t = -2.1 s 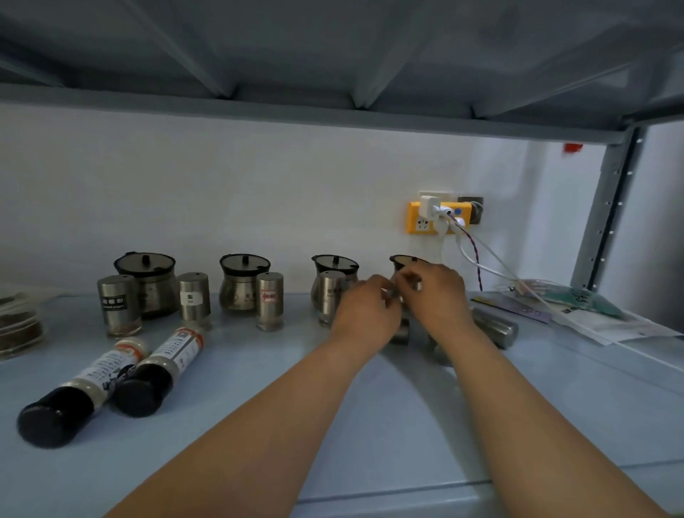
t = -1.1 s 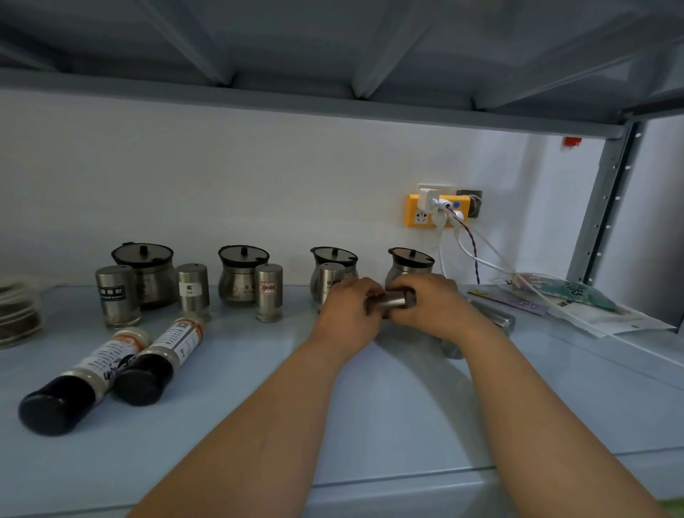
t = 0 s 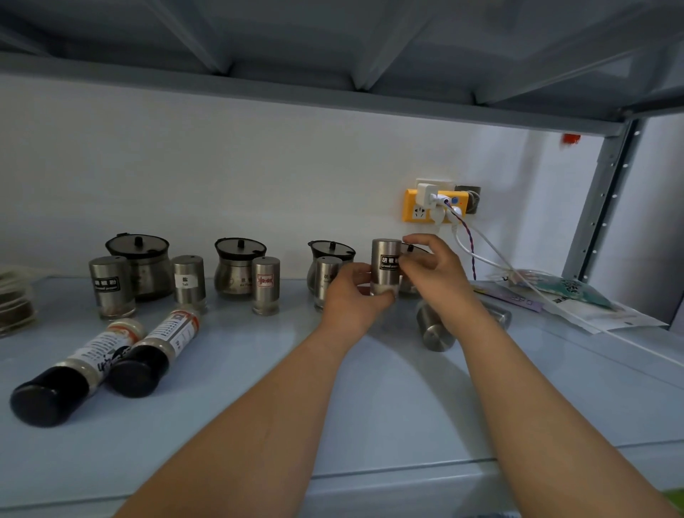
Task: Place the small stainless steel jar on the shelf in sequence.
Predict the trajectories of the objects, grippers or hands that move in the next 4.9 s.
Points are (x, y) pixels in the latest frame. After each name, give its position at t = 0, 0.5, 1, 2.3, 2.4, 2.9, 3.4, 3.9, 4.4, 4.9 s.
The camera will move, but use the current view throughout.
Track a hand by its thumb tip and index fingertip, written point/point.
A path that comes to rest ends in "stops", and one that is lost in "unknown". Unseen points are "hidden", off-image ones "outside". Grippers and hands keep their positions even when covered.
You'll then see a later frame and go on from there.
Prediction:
small steel shaker jar with black label: (386, 266) (388, 256) (398, 257) (393, 281) stops
small steel shaker jar with white label: (434, 326) (434, 326) (434, 326) (434, 326) (434, 326) (434, 326) (434, 326) (457, 327) (465, 328) (475, 288)
left hand: (393, 291)/(373, 267) (387, 275)/(383, 254) (392, 275)/(398, 264) (389, 298)/(390, 289) (390, 298)/(390, 289) (394, 300)/(389, 291) (395, 298)/(403, 278) (404, 321)/(445, 290) (410, 325)/(440, 298) (442, 302)/(432, 275)
right hand: (401, 257)/(399, 236) (391, 262)/(398, 220) (401, 264)/(404, 230) (395, 288)/(398, 265) (395, 289)/(399, 264) (393, 288)/(398, 263) (434, 240)/(430, 249) (458, 306)/(430, 292) (453, 322)/(423, 293) (457, 310)/(437, 270)

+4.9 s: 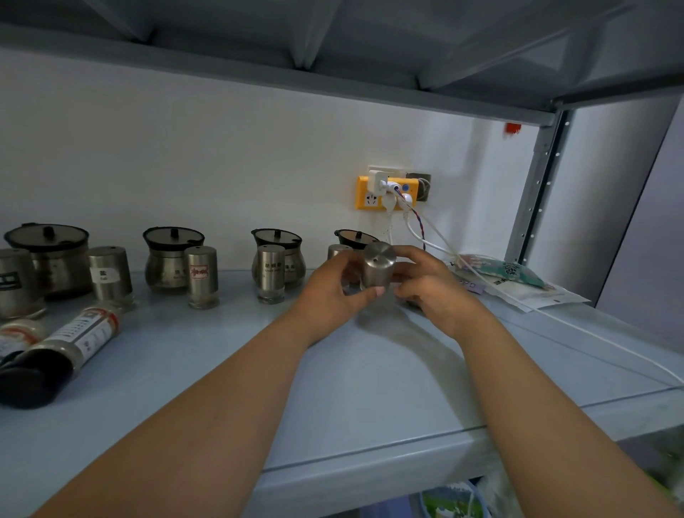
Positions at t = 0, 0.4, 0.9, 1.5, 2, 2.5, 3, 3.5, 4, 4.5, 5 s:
small steel shaker jar with white label: (377, 268) (368, 256) (382, 256) (381, 268) (384, 277) (389, 270) (396, 268) (393, 267) (394, 266) (396, 266) (394, 260)
left hand: (383, 287)/(374, 261) (375, 269)/(360, 254) (372, 267)/(371, 251) (379, 269)/(389, 264) (382, 275)/(395, 280) (393, 281)/(398, 281) (389, 276)/(394, 277) (391, 272)/(394, 274) (393, 270)/(394, 273) (390, 272)/(394, 276) (388, 270)/(400, 264)
right hand: (398, 295)/(378, 255) (379, 279)/(378, 252) (369, 273)/(381, 254) (368, 282)/(383, 270) (376, 280)/(389, 276) (389, 281)/(389, 277) (398, 281)/(394, 289) (395, 282)/(388, 282) (396, 280)/(390, 280) (397, 281)/(390, 286) (405, 278)/(409, 266)

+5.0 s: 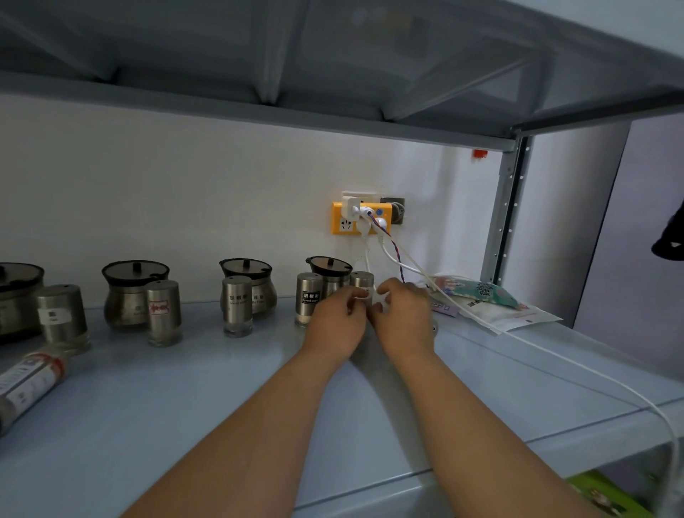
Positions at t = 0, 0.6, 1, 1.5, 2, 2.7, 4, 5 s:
small plain steel shaker jar: (434, 326) (401, 312) (391, 293) (382, 287) (378, 271) (376, 272) (417, 281) (409, 292)
left hand: (356, 298)/(369, 291) (365, 323)/(380, 296) (387, 323)/(382, 274) (382, 312)/(375, 282) (379, 290)/(374, 278) (365, 283)/(371, 273) (417, 286)/(423, 278) (406, 297)/(421, 299)
right hand: (375, 305)/(379, 293) (399, 313)/(410, 301) (374, 293)/(404, 264) (368, 286)/(398, 262) (391, 271)/(376, 275) (367, 283)/(376, 265) (416, 285)/(418, 277) (410, 303)/(407, 300)

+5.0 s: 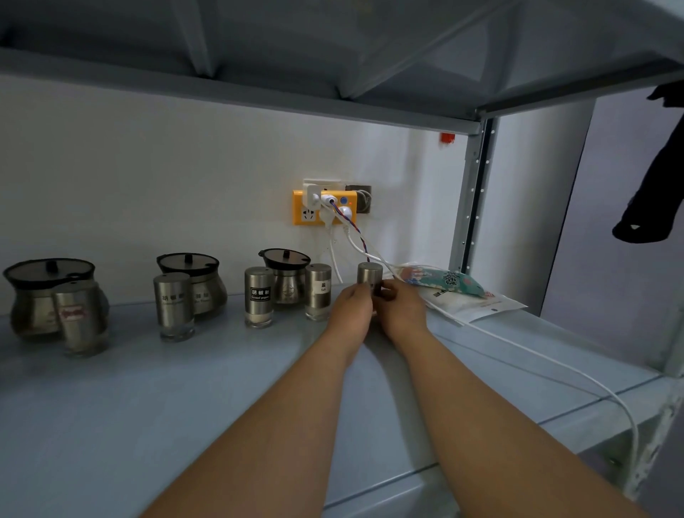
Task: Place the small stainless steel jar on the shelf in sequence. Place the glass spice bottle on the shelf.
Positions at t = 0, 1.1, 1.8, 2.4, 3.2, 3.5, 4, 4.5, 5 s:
left hand: (365, 290)/(382, 292) (369, 297)/(380, 297) (372, 291)/(380, 280) (281, 303)/(290, 290) outside outside outside outside outside
right hand: (371, 296)/(368, 293) (375, 305)/(368, 297) (385, 298)/(378, 304) (299, 305)/(301, 306) outside outside outside outside outside

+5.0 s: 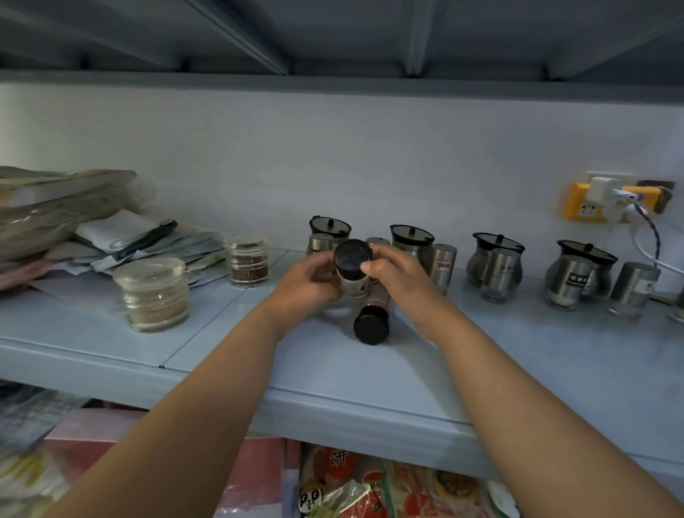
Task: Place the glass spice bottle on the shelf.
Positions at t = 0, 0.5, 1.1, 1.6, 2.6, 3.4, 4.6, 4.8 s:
black-capped glass bottle of white pepper: (353, 269) (360, 253) (350, 241) (352, 242) (341, 271) (336, 271) stops
left hand: (346, 294)/(354, 262) (365, 283)/(352, 255) (355, 265)/(341, 247) (354, 276)/(345, 248) (346, 295)/(344, 273) (345, 293)/(340, 276) (321, 263)/(311, 256) (332, 280)/(336, 269)
right hand: (358, 264)/(345, 263) (370, 223)/(351, 241) (357, 260)/(351, 239) (350, 258)/(359, 243) (344, 272)/(346, 274) (347, 268)/(340, 281) (382, 258)/(374, 273) (392, 262)/(377, 259)

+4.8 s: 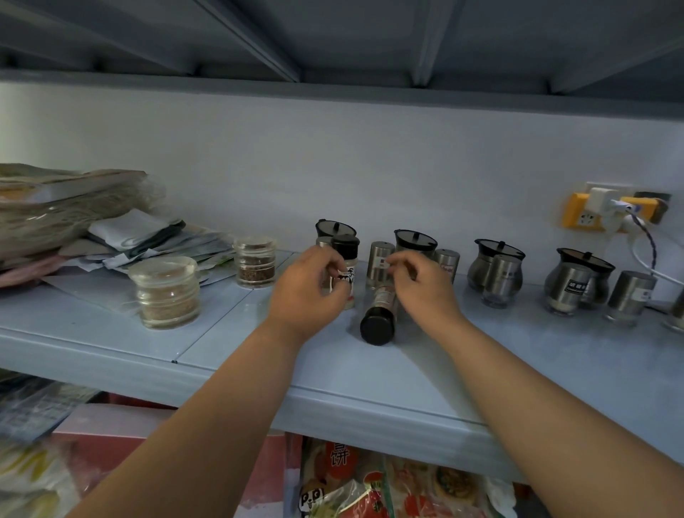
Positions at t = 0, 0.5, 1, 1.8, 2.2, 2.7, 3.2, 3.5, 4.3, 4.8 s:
black-capped glass bottle of black pepper: (381, 313) (381, 315) (400, 313) (412, 266) (414, 257) (418, 262) (414, 273) (412, 279) stops
left hand: (341, 281)/(343, 271) (361, 319)/(383, 290) (379, 312)/(399, 286) (414, 286)/(398, 261) (409, 277)/(402, 263) (407, 282)/(402, 264) (407, 296)/(399, 274) (405, 301)/(397, 279) (401, 309)/(399, 287) (399, 309)/(399, 288)
right hand: (398, 265)/(383, 262) (405, 321)/(382, 286) (395, 323)/(385, 284) (413, 284)/(417, 264) (406, 288)/(413, 267) (409, 285)/(411, 269) (403, 296)/(408, 275) (399, 302)/(406, 280) stops

